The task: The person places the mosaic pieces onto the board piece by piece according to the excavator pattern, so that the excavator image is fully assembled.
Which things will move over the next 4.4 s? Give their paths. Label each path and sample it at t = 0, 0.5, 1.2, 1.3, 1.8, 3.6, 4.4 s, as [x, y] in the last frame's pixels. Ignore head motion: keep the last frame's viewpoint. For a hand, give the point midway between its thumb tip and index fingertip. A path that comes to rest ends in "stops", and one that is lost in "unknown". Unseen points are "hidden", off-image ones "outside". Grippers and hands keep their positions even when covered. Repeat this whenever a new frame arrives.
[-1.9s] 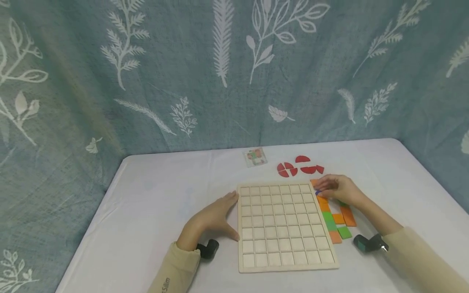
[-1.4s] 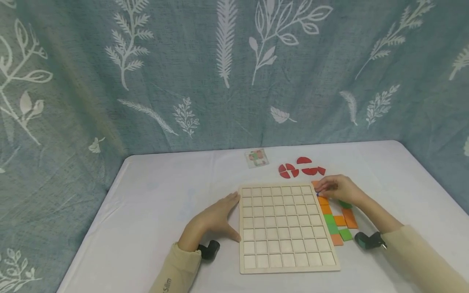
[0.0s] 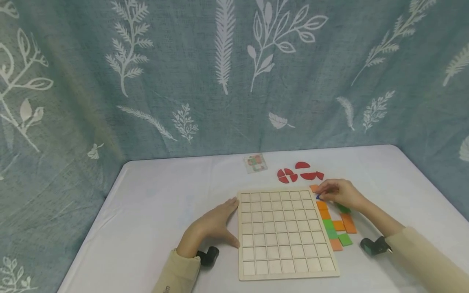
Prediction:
blue semicircle tile: [319, 197] [319, 196] [307, 188] [300, 191] [271, 192] [263, 194] [265, 194]
right hand: [306, 194] [307, 196] [296, 190] [290, 191] [263, 192] [254, 194] [277, 171]

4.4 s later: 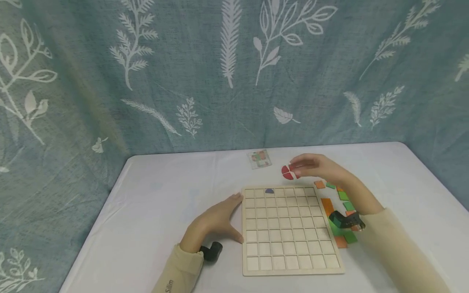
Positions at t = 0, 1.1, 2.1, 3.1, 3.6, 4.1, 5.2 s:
red quarter-circle tile: [285, 169] [285, 169] [284, 167] [284, 167] [283, 166] [277, 178] [261, 198]
right hand: [282, 167] [271, 166] [270, 166] [270, 167] [270, 165] [263, 175] [246, 197]

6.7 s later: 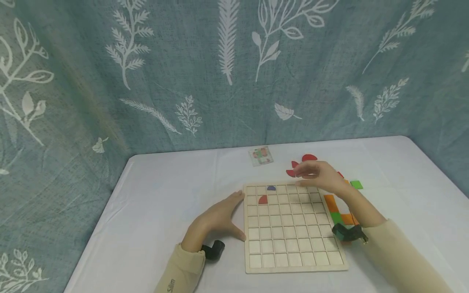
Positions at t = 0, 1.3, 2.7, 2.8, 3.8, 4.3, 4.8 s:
light orange square tile: hidden [323, 180] [277, 194] [272, 200] [263, 210] stops
right hand: [284, 177] [308, 179] [268, 192] [262, 197] [251, 208] [250, 209] [251, 204]

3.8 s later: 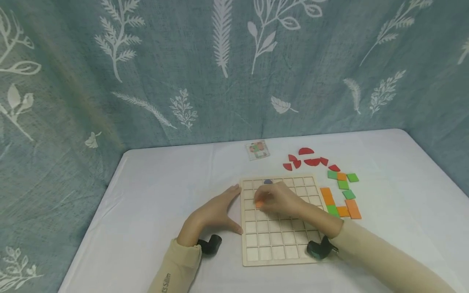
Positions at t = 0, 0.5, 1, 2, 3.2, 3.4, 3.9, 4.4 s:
right hand: [247, 203] [247, 204] [247, 199] [291, 166] [275, 167] stops

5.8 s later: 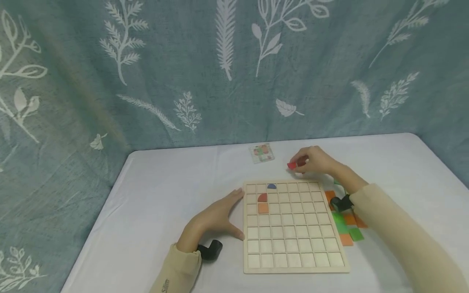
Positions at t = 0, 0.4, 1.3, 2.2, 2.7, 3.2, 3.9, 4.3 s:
red quarter-circle tile: [292, 166] [299, 165] [264, 219] stops
right hand: [282, 167] [286, 167] [252, 220] [254, 219] [254, 218] [299, 182] [346, 174] [349, 175]

